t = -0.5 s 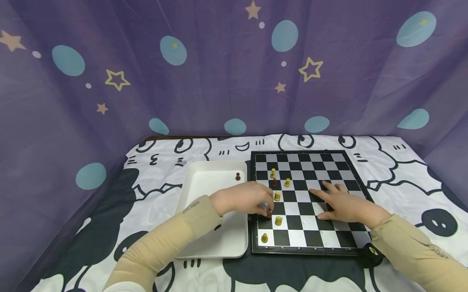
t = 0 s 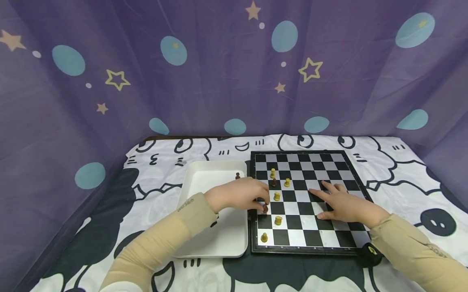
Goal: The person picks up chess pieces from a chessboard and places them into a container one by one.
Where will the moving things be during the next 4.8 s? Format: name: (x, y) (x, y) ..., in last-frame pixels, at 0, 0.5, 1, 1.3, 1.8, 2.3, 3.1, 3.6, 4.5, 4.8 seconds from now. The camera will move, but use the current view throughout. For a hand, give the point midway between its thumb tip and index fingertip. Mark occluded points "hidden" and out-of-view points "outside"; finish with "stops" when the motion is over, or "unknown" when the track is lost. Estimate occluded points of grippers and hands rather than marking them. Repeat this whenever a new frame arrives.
dark brown chess knight: (265, 209) (259, 200) (245, 190) (239, 184) (234, 180) (233, 178) (230, 178) stops
left hand: (261, 210) (254, 203) (240, 190) (234, 186) (230, 181) (229, 179) (226, 179) (225, 179) (225, 175) (229, 176)

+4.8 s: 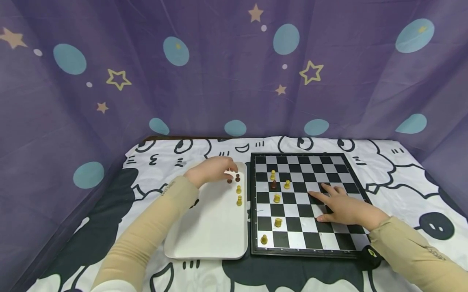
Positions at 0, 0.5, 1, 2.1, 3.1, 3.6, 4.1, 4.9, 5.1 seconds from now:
yellow chess pawn: (264, 239) (264, 239) (264, 239) (264, 239) (264, 239) (265, 239) (265, 238) (265, 226) (263, 222)
left hand: (229, 177) (238, 180) (243, 183) (257, 215) (262, 240) (260, 242) (260, 243) (260, 230) (259, 225)

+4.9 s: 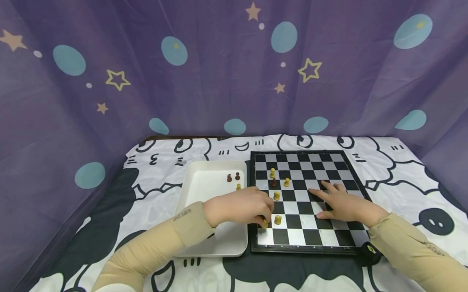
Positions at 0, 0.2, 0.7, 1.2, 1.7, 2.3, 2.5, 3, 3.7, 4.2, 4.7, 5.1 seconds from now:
yellow chess pawn: (265, 224) (263, 220) (256, 210) (243, 203) (230, 194) (230, 189) stops
left hand: (260, 228) (258, 223) (250, 214) (238, 207) (226, 195) (226, 189) (227, 188) (226, 188) (225, 188) (230, 183) (237, 182) (248, 179)

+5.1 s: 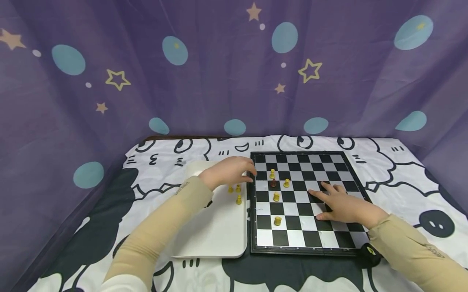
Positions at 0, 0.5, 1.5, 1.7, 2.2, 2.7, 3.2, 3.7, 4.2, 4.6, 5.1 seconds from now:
tall yellow chess piece: (272, 174) (272, 174) (272, 174) (272, 174) (273, 174) (273, 174) (272, 174) (270, 175) (269, 176) (265, 176) (257, 181)
left hand: (248, 180) (263, 172) (267, 173) (267, 173) (267, 173) (268, 174) (268, 174) (266, 175) (265, 177) (261, 176) (253, 180)

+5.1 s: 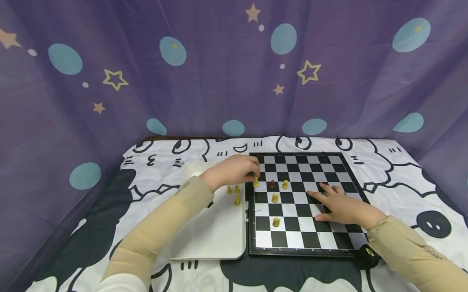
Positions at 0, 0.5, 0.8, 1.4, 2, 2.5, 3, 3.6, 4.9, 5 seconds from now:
tall yellow chess piece: (256, 182) (246, 185) (238, 188) (233, 193) (229, 199) stops
left hand: (251, 181) (241, 184) (233, 187) (228, 194) (224, 201) (224, 202) (223, 201) (227, 195) (249, 187) (251, 186)

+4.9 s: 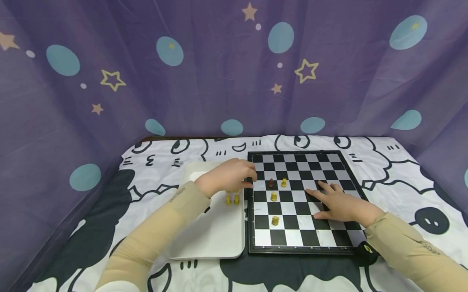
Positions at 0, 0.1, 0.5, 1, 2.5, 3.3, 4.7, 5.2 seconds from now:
dark brown chess pawn: (271, 183) (271, 183) (271, 183) (271, 183) (271, 182) (271, 180) (266, 179) (260, 179)
left hand: (248, 186) (250, 185) (256, 180) (262, 177) (265, 182) (265, 183) (260, 181) (253, 181)

